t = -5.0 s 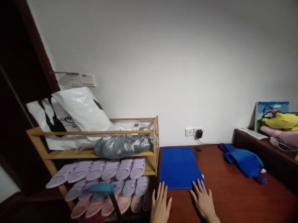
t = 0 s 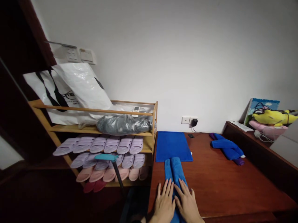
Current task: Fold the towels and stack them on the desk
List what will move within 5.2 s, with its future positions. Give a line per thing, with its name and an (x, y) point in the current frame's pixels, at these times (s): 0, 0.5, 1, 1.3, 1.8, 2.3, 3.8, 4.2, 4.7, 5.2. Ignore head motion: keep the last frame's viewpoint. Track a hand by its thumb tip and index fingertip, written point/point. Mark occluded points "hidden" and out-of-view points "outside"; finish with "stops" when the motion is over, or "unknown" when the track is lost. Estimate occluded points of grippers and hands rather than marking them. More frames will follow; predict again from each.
light blue towel: (176, 186) (177, 189) (181, 188) (182, 191) (188, 193) (183, 192) (191, 194) (193, 196) (193, 194) (199, 193)
left hand: (172, 199)/(175, 183) (172, 203)/(174, 189) (166, 198)/(171, 195) (165, 201)/(174, 183) (163, 199)/(173, 186) (162, 196)/(169, 188) (175, 195)/(176, 181) (173, 198)/(174, 183) unknown
right hand: (176, 198)/(174, 185) (191, 203)/(184, 189) (205, 198)/(200, 181) (192, 200)/(184, 187) (219, 196)/(213, 186) (206, 202)/(198, 190) (230, 191)/(227, 181) (192, 199)/(191, 186) (235, 200)/(231, 188) (223, 191)/(221, 178)

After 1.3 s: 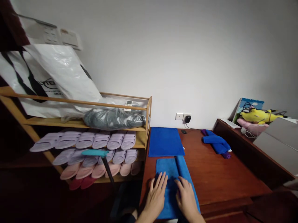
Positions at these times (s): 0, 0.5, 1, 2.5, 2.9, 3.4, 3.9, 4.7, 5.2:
light blue towel: (174, 186) (179, 188) (175, 187) (182, 189) (184, 190) (184, 188) (189, 187) (192, 186) (194, 182)
left hand: (157, 196)/(166, 179) (155, 194)/(165, 181) (154, 191)/(161, 184) (167, 190)/(168, 177) (164, 193)/(166, 178) unknown
right hand: (182, 193)/(176, 182) (208, 189)/(203, 180) (196, 195)/(189, 184) (218, 184)/(216, 174) (183, 193)/(182, 180) (221, 192)/(218, 181) (212, 184)/(210, 173) (234, 198)/(228, 189) unknown

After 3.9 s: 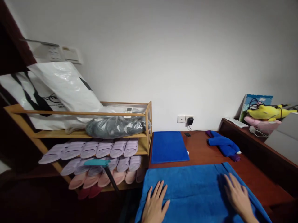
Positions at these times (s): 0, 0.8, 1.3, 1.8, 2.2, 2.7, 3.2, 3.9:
light blue towel: (196, 195) (199, 192) (200, 188) (199, 188) (196, 182) (194, 180) (194, 178) (193, 169)
left hand: (168, 201)/(169, 185) (165, 202)/(167, 186) (162, 204)/(165, 188) (162, 207)/(165, 188) (151, 177)/(151, 171) (150, 170)/(144, 176) (148, 166)/(146, 169) (150, 155)/(149, 158)
right hand: (220, 190)/(218, 177) (247, 205)/(240, 194) unknown

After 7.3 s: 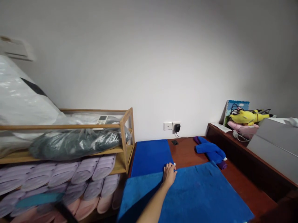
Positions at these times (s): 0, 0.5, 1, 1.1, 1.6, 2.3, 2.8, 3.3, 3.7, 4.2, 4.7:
light blue towel: (185, 195) (188, 203) outside outside outside outside outside (160, 221) (159, 209) (156, 206) (159, 210)
left hand: (176, 172)/(176, 171) (181, 168)/(180, 166) (172, 180)/(173, 173) (171, 182)/(171, 174) (145, 190)/(149, 190) outside (113, 201)/(110, 201) (134, 173)/(134, 174) (137, 172)/(136, 172) (143, 177)/(145, 171) (149, 184)/(149, 172)

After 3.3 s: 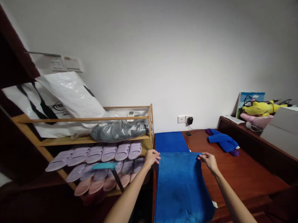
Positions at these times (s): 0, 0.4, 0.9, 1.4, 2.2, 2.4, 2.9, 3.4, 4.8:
light blue towel: (182, 187) (179, 181) (176, 179) (179, 183) (179, 183) (179, 183) (179, 183) (179, 183) (182, 193)
left hand: (161, 152)/(160, 153) (161, 152)/(160, 153) (166, 156)/(167, 153) (171, 161)/(170, 153) (166, 199)/(170, 185) (167, 205)/(170, 190) unknown
right hand: (200, 155)/(200, 156) (194, 154)/(194, 154) (182, 156)/(182, 151) (185, 159)/(187, 153) (188, 194)/(187, 178) (193, 200)/(191, 183) (195, 202)/(192, 186) (193, 186)/(191, 174) (197, 177)/(194, 172)

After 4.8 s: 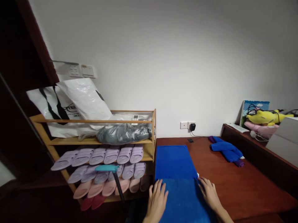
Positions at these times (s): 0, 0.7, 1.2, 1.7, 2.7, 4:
light blue towel: (183, 201) (181, 194) (183, 199) (180, 185) (175, 175) (180, 176)
left hand: (165, 191)/(166, 183) (160, 181)/(158, 180) (157, 183)/(156, 185) (157, 161)/(158, 159) (160, 163)/(160, 162) (160, 147)/(158, 152)
right hand: (199, 185)/(196, 180) (201, 183)/(202, 183) (214, 185)/(213, 185) (206, 163)/(205, 160) (191, 166)/(189, 164) (201, 148)/(202, 150)

